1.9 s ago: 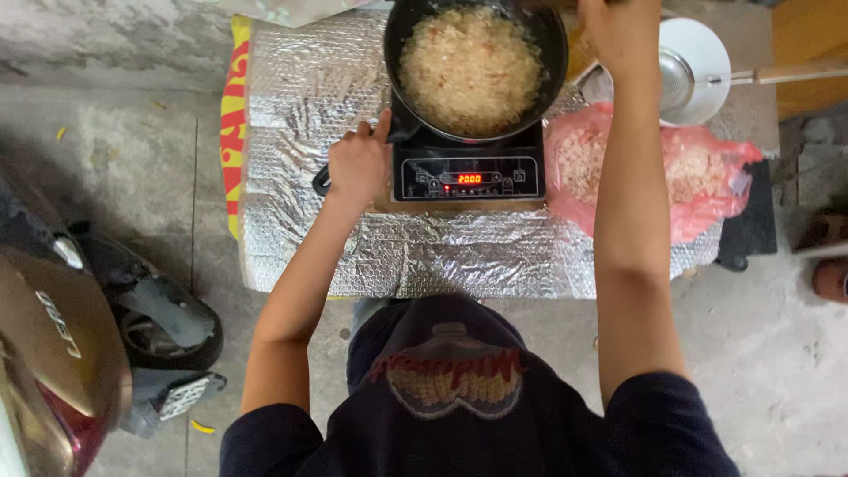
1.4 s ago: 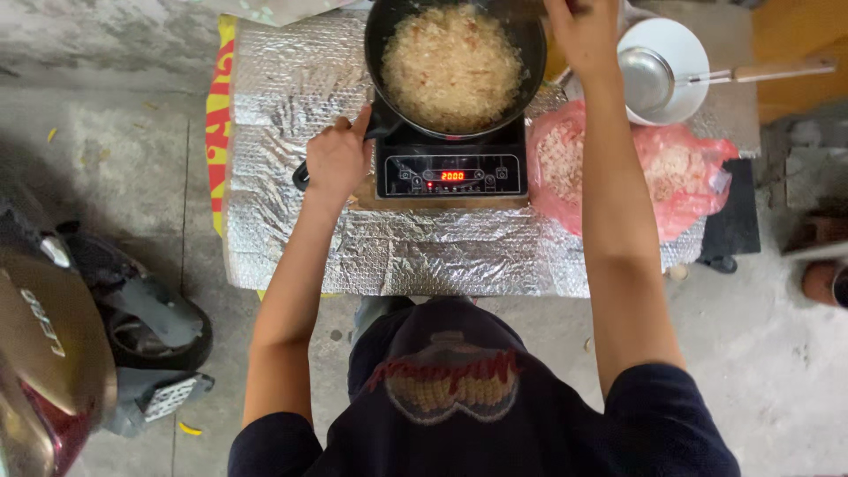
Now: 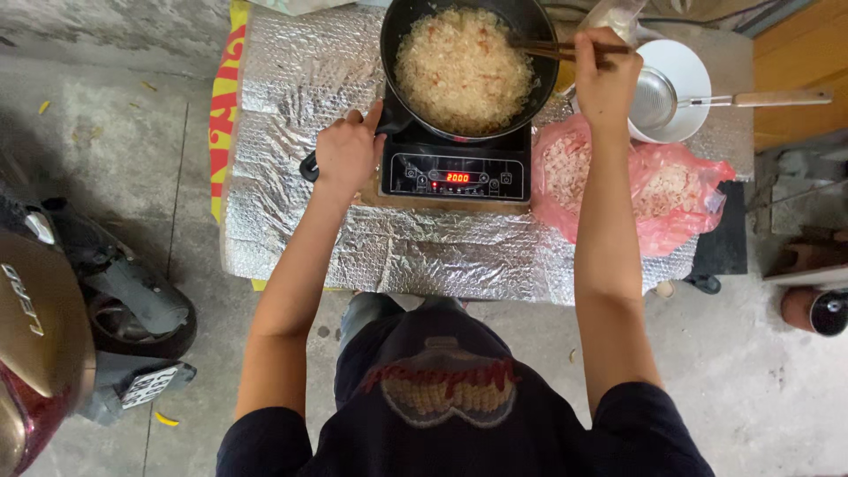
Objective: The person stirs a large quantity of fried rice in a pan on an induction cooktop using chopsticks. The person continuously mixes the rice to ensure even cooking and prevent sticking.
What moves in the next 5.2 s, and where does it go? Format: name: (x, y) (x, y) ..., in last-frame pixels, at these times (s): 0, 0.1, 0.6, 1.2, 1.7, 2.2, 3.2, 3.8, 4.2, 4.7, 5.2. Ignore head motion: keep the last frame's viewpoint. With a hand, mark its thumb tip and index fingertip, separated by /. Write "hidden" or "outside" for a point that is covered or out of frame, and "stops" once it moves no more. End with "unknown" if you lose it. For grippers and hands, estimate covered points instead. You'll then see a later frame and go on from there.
pair of brown wooden chopsticks: (567, 50) (583, 41) (511, 22) (496, 13) (478, 17) (582, 14) (589, 38) (562, 51) (560, 49) (564, 30) (524, 35)
right hand: (587, 31)/(584, 34) (590, 27)/(588, 35) (525, 0)/(524, 8) outside/(514, 2) outside/(488, 4) outside (600, 14)/(600, 28) (571, 28)/(575, 35) (575, 25)/(576, 27) outside outside

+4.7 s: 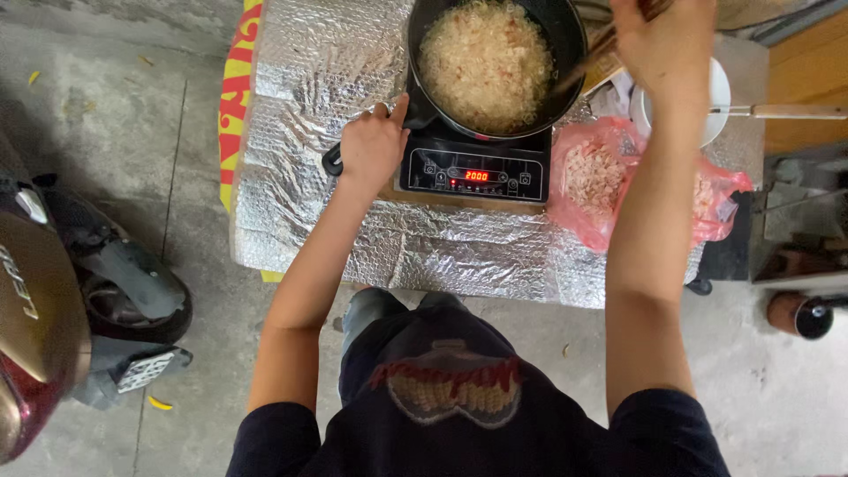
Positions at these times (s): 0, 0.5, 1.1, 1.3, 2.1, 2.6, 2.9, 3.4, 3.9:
pair of brown wooden chopsticks: (610, 41) (568, 44) (555, 67) (572, 44) (534, 81) (531, 126) (557, 90) (535, 77) (552, 93)
right hand: (627, 6)/(637, 1) outside (571, 41)/(573, 42) (593, 32)/(593, 33) (532, 98)/(535, 89) (532, 126)/(533, 122) (558, 91)/(557, 87) (548, 78)/(546, 80) (555, 97)/(556, 93)

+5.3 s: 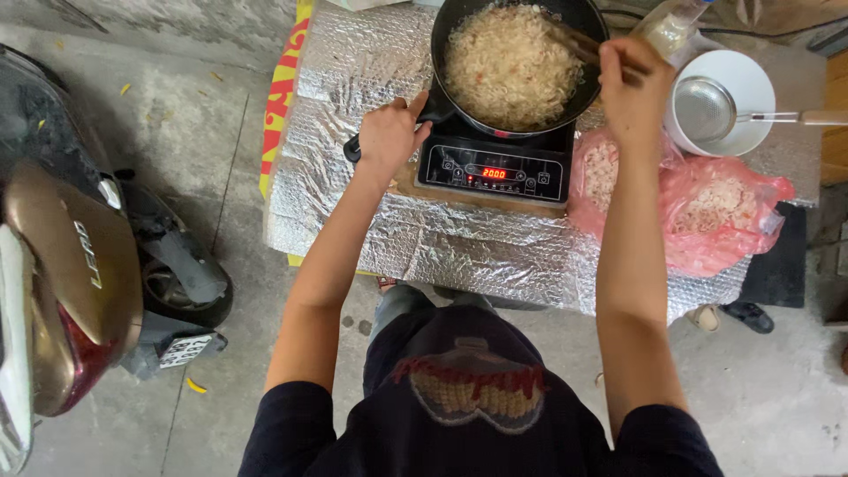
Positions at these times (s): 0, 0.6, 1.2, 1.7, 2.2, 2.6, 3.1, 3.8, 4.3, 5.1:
pair of brown wooden chopsticks: (594, 53) (550, 104) (560, 103) (568, 69) (563, 85) (523, 87) (560, 107) (548, 102) (607, 55) (549, 67)
right hand: (606, 55)/(604, 56) (560, 87)/(559, 89) (555, 109)/(561, 107) (573, 63)/(574, 64) (572, 80)/(571, 79) (520, 91)/(518, 83) (555, 98)/(560, 97) (543, 103)/(546, 101) (613, 54)/(610, 56) (544, 71)/(545, 64)

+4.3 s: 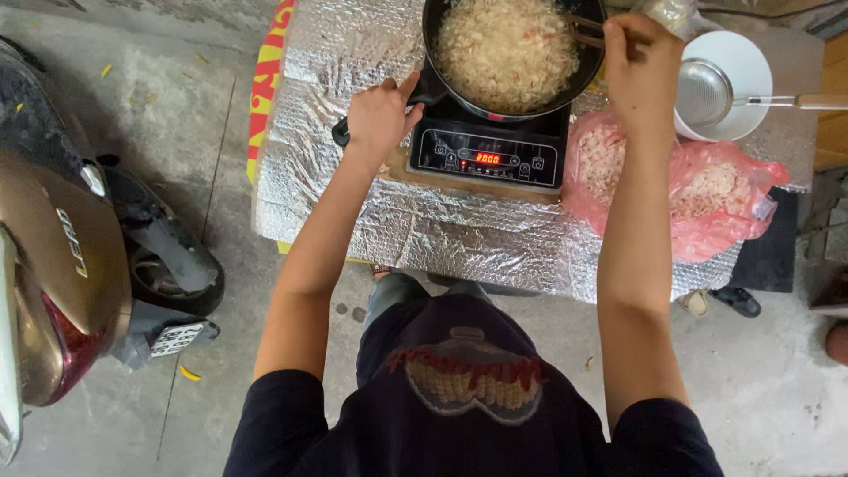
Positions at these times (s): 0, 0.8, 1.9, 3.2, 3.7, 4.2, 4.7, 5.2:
pair of brown wooden chopsticks: (604, 34) (544, 47) (536, 70) (591, 82) (546, 85) (630, 23) (574, 55) (632, 29)
right hand: (610, 33)/(608, 36) (540, 51)/(541, 43) (544, 65)/(545, 66) (604, 94)/(605, 91) (568, 64)/(559, 69) (649, 11)/(644, 12) (592, 20)/(588, 34) (661, 7)/(655, 14)

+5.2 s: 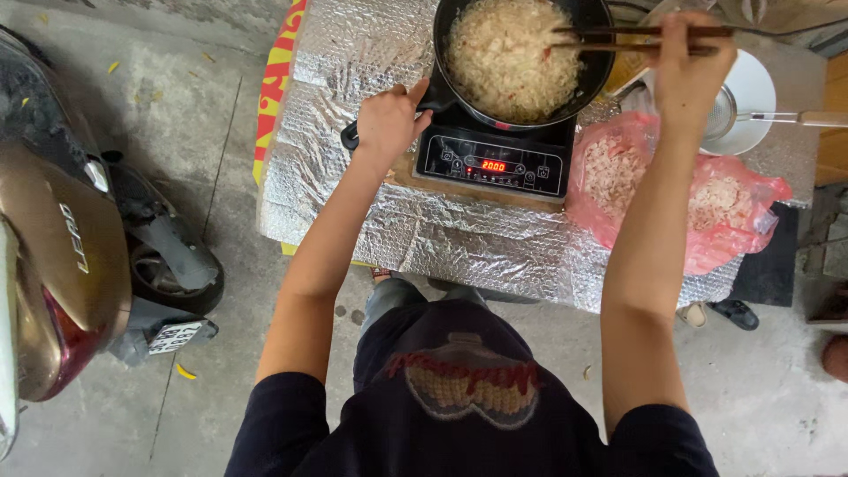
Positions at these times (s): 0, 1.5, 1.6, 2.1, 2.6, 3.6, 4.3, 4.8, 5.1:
pair of brown wooden chopsticks: (639, 40) (558, 76) (537, 80) (568, 88) (563, 72) (558, 51) (546, 88) (618, 69) (568, 72)
right hand: (667, 19)/(661, 25) (570, 60)/(570, 62) (546, 75)/(546, 73) (571, 73)/(575, 74) (557, 70)/(561, 69) (578, 52)/(573, 52) (577, 67)/(568, 72) (633, 60)/(626, 62) (589, 53)/(581, 61)

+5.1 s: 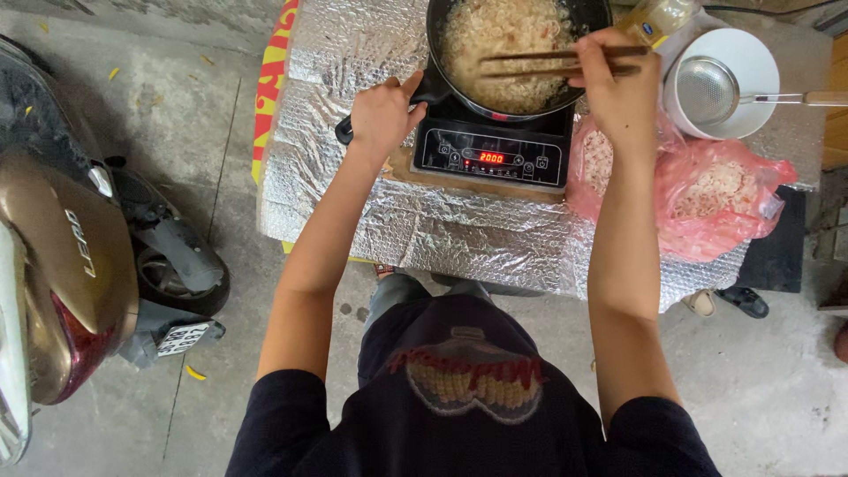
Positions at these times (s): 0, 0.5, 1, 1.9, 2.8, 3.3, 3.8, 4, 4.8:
pair of brown wooden chopsticks: (564, 62) (645, 47) (555, 65) (554, 69) (547, 97) (603, 55) (553, 80) (531, 93) (512, 94)
left hand: (424, 106)/(417, 70) (424, 105)/(417, 70) (422, 105)/(417, 69) (423, 107)/(417, 72) (424, 106)/(417, 71) (425, 108)/(419, 73) (426, 108)/(420, 72) (427, 108)/(420, 72) (363, 82)/(360, 65)
right hand: (585, 42)/(577, 50) (666, 29)/(658, 37) (582, 53)/(574, 59) (578, 67)/(572, 69) (550, 90)/(552, 90) (597, 44)/(595, 44) (566, 75)/(565, 74) (542, 100)/(543, 94) (479, 57)/(479, 49)

